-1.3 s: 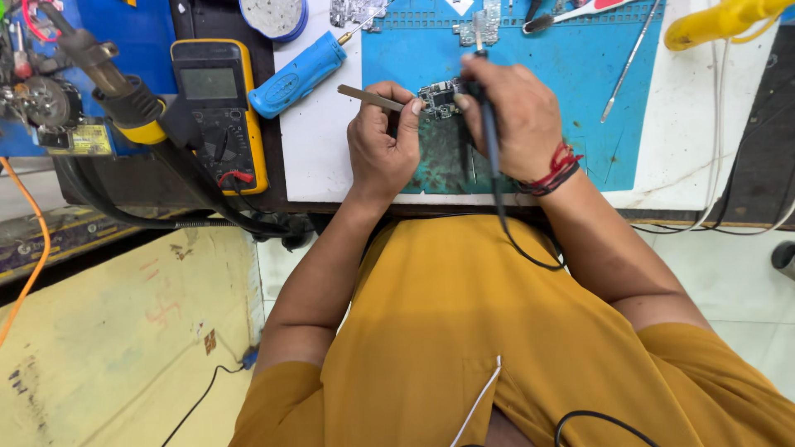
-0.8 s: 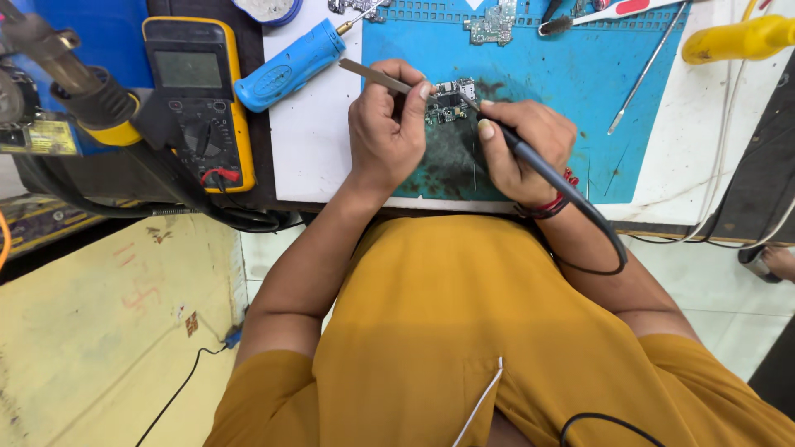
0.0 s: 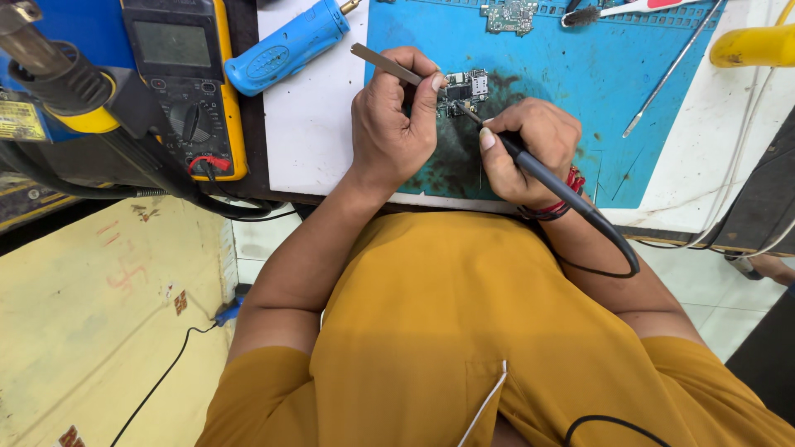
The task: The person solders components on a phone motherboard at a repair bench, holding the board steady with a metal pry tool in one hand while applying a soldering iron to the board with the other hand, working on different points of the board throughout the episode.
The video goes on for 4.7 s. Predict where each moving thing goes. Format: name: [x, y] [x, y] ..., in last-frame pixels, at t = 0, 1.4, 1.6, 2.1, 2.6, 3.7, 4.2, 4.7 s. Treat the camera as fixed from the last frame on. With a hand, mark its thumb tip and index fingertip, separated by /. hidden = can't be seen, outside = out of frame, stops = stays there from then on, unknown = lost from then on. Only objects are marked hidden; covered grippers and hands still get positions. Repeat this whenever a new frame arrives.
right hand: [486, 129]/[499, 129] [487, 129]/[498, 130] [488, 129]/[499, 130] [488, 130]/[498, 131] [495, 118]/[508, 116] [483, 125]/[496, 125] stops

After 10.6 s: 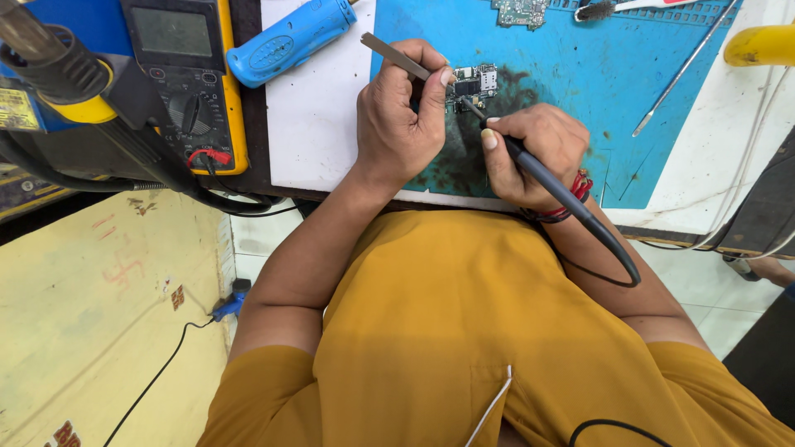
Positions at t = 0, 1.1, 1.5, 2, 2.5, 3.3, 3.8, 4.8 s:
dark corded soldering iron: [534, 168] [509, 132] [535, 136] [536, 172] stops
right hand: [488, 126]/[500, 127] [475, 117]/[491, 73] [505, 112]/[527, 80] [498, 135]/[506, 134] stops

